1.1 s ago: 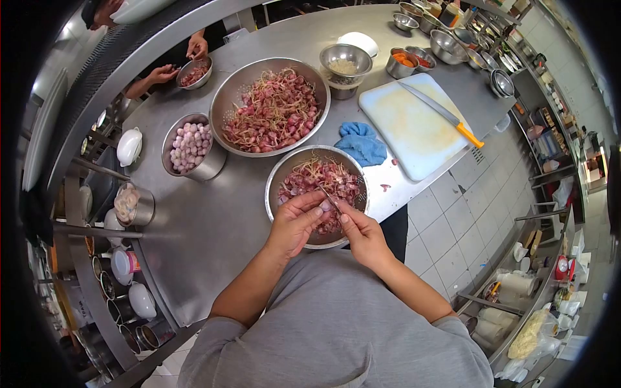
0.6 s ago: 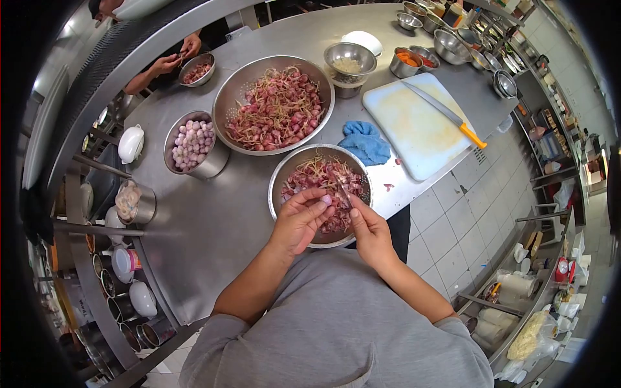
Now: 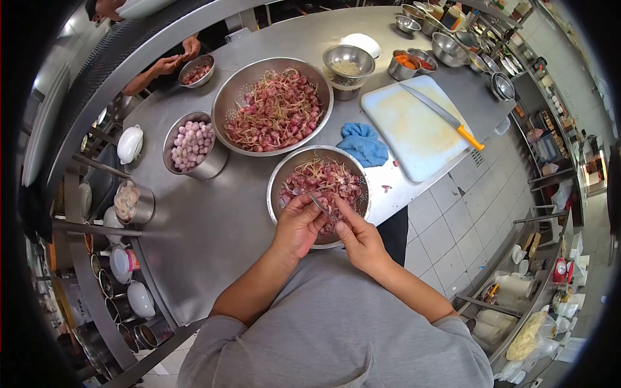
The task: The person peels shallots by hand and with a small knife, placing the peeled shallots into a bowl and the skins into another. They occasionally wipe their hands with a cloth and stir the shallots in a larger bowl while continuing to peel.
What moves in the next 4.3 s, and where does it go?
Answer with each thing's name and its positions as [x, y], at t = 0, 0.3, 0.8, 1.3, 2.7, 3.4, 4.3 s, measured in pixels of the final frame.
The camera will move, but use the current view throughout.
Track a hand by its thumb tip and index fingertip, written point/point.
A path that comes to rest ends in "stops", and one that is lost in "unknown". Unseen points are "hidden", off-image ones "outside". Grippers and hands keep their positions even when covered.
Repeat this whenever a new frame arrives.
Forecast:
small paring knife: [320, 205] [319, 210] [337, 198] [336, 199] [328, 204] [342, 215] [352, 215]
small pale purple shallot: [317, 209] [317, 216] [326, 202] [324, 206] [321, 207] [239, 163] hidden
left hand: [315, 203]/[317, 195] [316, 202]/[319, 197] [322, 204]/[322, 191] [322, 208]/[323, 197] [319, 209]/[323, 196] [243, 163]/[235, 149] [259, 107]/[261, 99]
right hand: [338, 225]/[336, 199] [333, 229]/[330, 202] [344, 217]/[338, 201] [344, 216]/[339, 197] [341, 219]/[335, 201] [340, 221]/[347, 200] [356, 233]/[358, 208]

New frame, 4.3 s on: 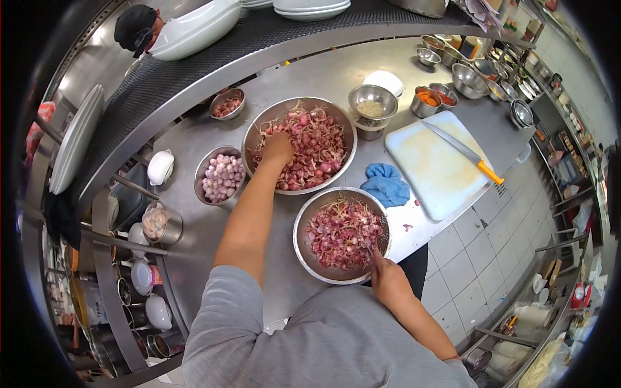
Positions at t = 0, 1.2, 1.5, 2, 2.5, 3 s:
small paring knife: [372, 254] [365, 255] [362, 254] [365, 251] [370, 259] [379, 266]
left hand: [288, 146]/[290, 139] [312, 155]/[306, 145] [317, 168]/[305, 140] [306, 169]/[308, 159] [303, 187]/[302, 170] [301, 174]/[299, 164]
right hand: [374, 271]/[378, 248] [368, 268]/[380, 246] [368, 268]/[378, 248] [371, 269]/[378, 253] [374, 276]/[382, 256] [383, 285]/[390, 266]

